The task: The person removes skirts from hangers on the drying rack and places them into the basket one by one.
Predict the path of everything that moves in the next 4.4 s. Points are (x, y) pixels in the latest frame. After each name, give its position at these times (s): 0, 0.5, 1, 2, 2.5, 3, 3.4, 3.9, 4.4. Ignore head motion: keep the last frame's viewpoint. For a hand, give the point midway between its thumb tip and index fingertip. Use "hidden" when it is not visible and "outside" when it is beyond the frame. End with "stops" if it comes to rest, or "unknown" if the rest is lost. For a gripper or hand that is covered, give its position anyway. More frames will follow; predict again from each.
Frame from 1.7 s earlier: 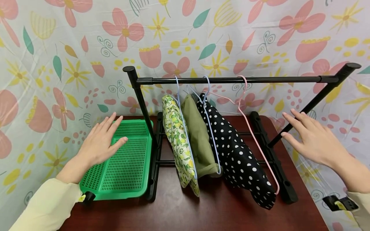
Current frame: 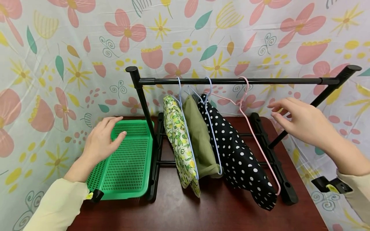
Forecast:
left hand: (130, 126) (135, 128) (142, 130) (155, 129) (159, 131) (165, 134) (169, 137) stops
right hand: (277, 112) (265, 109) (254, 106) (224, 102) (209, 105) (198, 107) (191, 107) (187, 107) (185, 109)

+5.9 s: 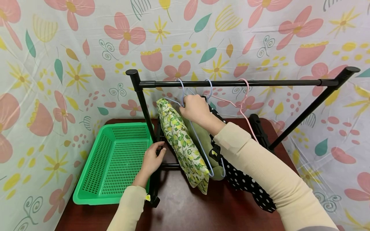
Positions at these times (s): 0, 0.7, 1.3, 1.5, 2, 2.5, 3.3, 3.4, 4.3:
light blue wire hanger: (188, 121) (190, 118) (193, 117) (194, 117) (194, 117) (194, 117) (195, 114) stops
left hand: (171, 145) (173, 146) (176, 146) (177, 145) (175, 144) (176, 145) (173, 148) (172, 148) (165, 140)
right hand: (190, 109) (192, 106) (194, 105) (195, 105) (195, 106) (195, 105) (198, 107) (198, 107) (201, 105)

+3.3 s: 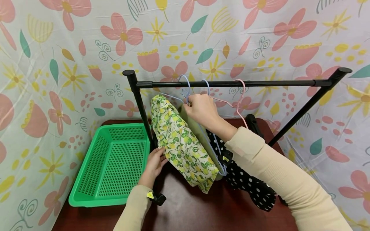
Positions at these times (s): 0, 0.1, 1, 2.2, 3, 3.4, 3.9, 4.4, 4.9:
lemon print skirt: (182, 144) (182, 144) (183, 144) (179, 143) (174, 140) (170, 137) (164, 134) (159, 133) (155, 132)
left hand: (170, 148) (169, 149) (163, 140) (154, 127) (143, 124) (133, 122) (121, 121) (111, 120) (101, 118)

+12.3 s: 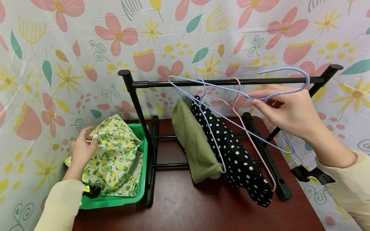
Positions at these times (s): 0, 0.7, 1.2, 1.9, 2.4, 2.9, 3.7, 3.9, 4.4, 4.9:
light blue wire hanger: (244, 104) (264, 97) (278, 98) (291, 106) (292, 113) (292, 122) (289, 132) (289, 133) (285, 134) (281, 131)
left hand: (101, 132) (113, 151) (121, 161) (129, 170) (130, 169) (130, 162) (142, 154) (143, 152) (147, 149) (149, 152)
right hand: (257, 98) (281, 97) (297, 100) (310, 107) (309, 116) (309, 124) (306, 135) (305, 136) (301, 137) (296, 132)

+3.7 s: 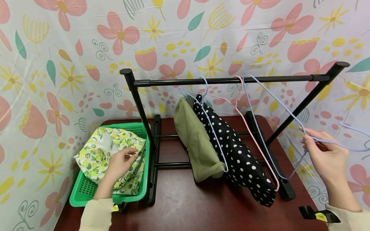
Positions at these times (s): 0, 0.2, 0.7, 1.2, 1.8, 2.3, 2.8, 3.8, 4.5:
light blue wire hanger: (293, 131) (292, 132) (288, 133) (285, 131) (277, 122) (272, 112) (264, 104) (258, 102) (254, 104)
left hand: (144, 153) (145, 151) (149, 148) (151, 150) (151, 153) (149, 153) (148, 152) (149, 153) (150, 154)
right hand: (310, 134) (309, 136) (305, 137) (300, 132) (291, 120) (283, 109) (274, 99) (270, 100) (263, 104)

